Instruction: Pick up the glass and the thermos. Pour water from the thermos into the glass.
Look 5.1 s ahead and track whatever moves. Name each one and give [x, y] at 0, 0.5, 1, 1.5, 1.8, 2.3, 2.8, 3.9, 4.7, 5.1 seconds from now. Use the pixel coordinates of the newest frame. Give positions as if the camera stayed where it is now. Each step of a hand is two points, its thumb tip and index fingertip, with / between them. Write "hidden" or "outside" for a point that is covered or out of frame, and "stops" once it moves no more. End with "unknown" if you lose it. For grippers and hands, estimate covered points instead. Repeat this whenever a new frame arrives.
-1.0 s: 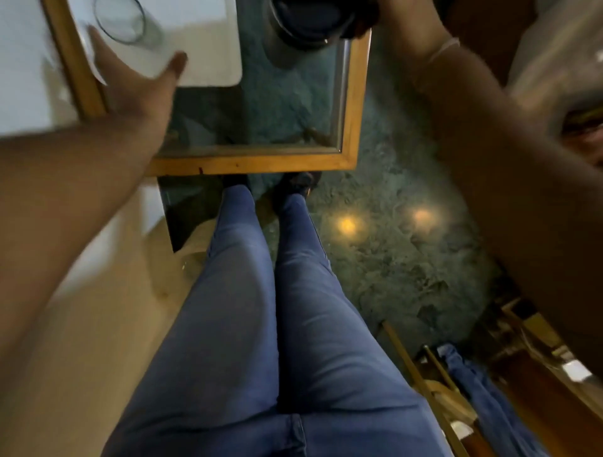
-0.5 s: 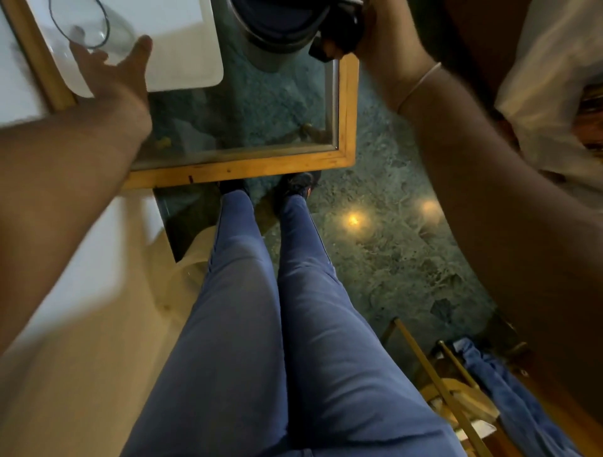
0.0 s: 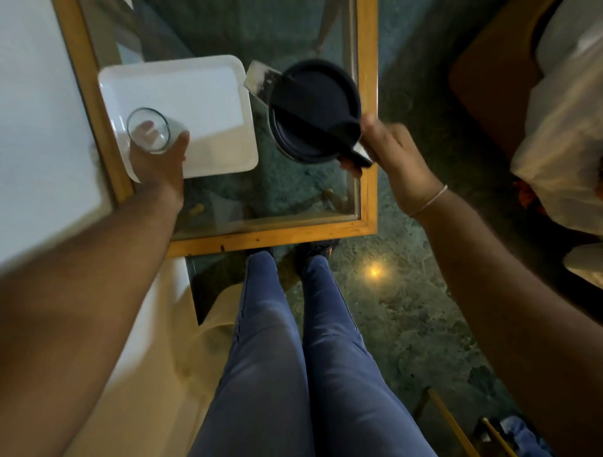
steel thermos with black lid: [311, 118] [310, 56] hidden hidden hidden hidden hidden hidden hidden hidden
left hand: [184, 129]/[154, 129] [182, 137]/[143, 117] unknown
right hand: [359, 117]/[351, 169] outside/[382, 115] unknown

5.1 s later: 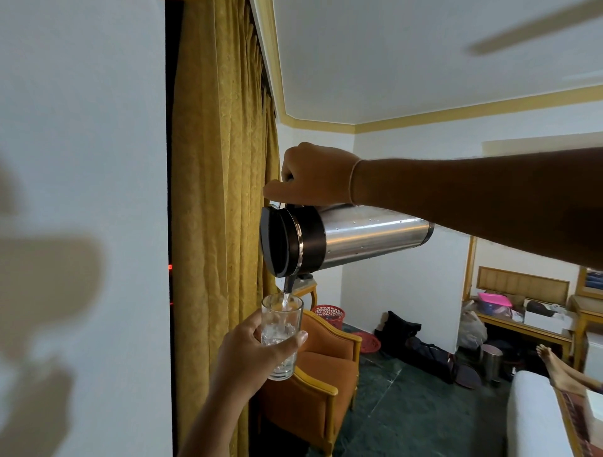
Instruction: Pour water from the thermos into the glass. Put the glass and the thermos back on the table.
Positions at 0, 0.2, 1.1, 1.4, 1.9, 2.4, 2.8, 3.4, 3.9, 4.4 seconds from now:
clear drinking glass: [281, 336] [282, 338] [280, 338] [274, 335] [263, 329] [258, 426] outside outside outside outside
steel thermos with black lid: [343, 236] [344, 235] [353, 238] [355, 254] [363, 322] [350, 446] outside outside outside outside
left hand: [305, 335]/[282, 320] [308, 339]/[283, 319] [308, 338]/[285, 320] [303, 333]/[281, 318] [289, 325]/[272, 311] [279, 426]/[256, 422] outside outside outside outside
right hand: [266, 186]/[307, 191] [268, 185]/[307, 191] [272, 176]/[321, 188] [316, 145]/[348, 188] [423, 234]/[404, 262] [397, 379]/[384, 397] outside outside outside outside

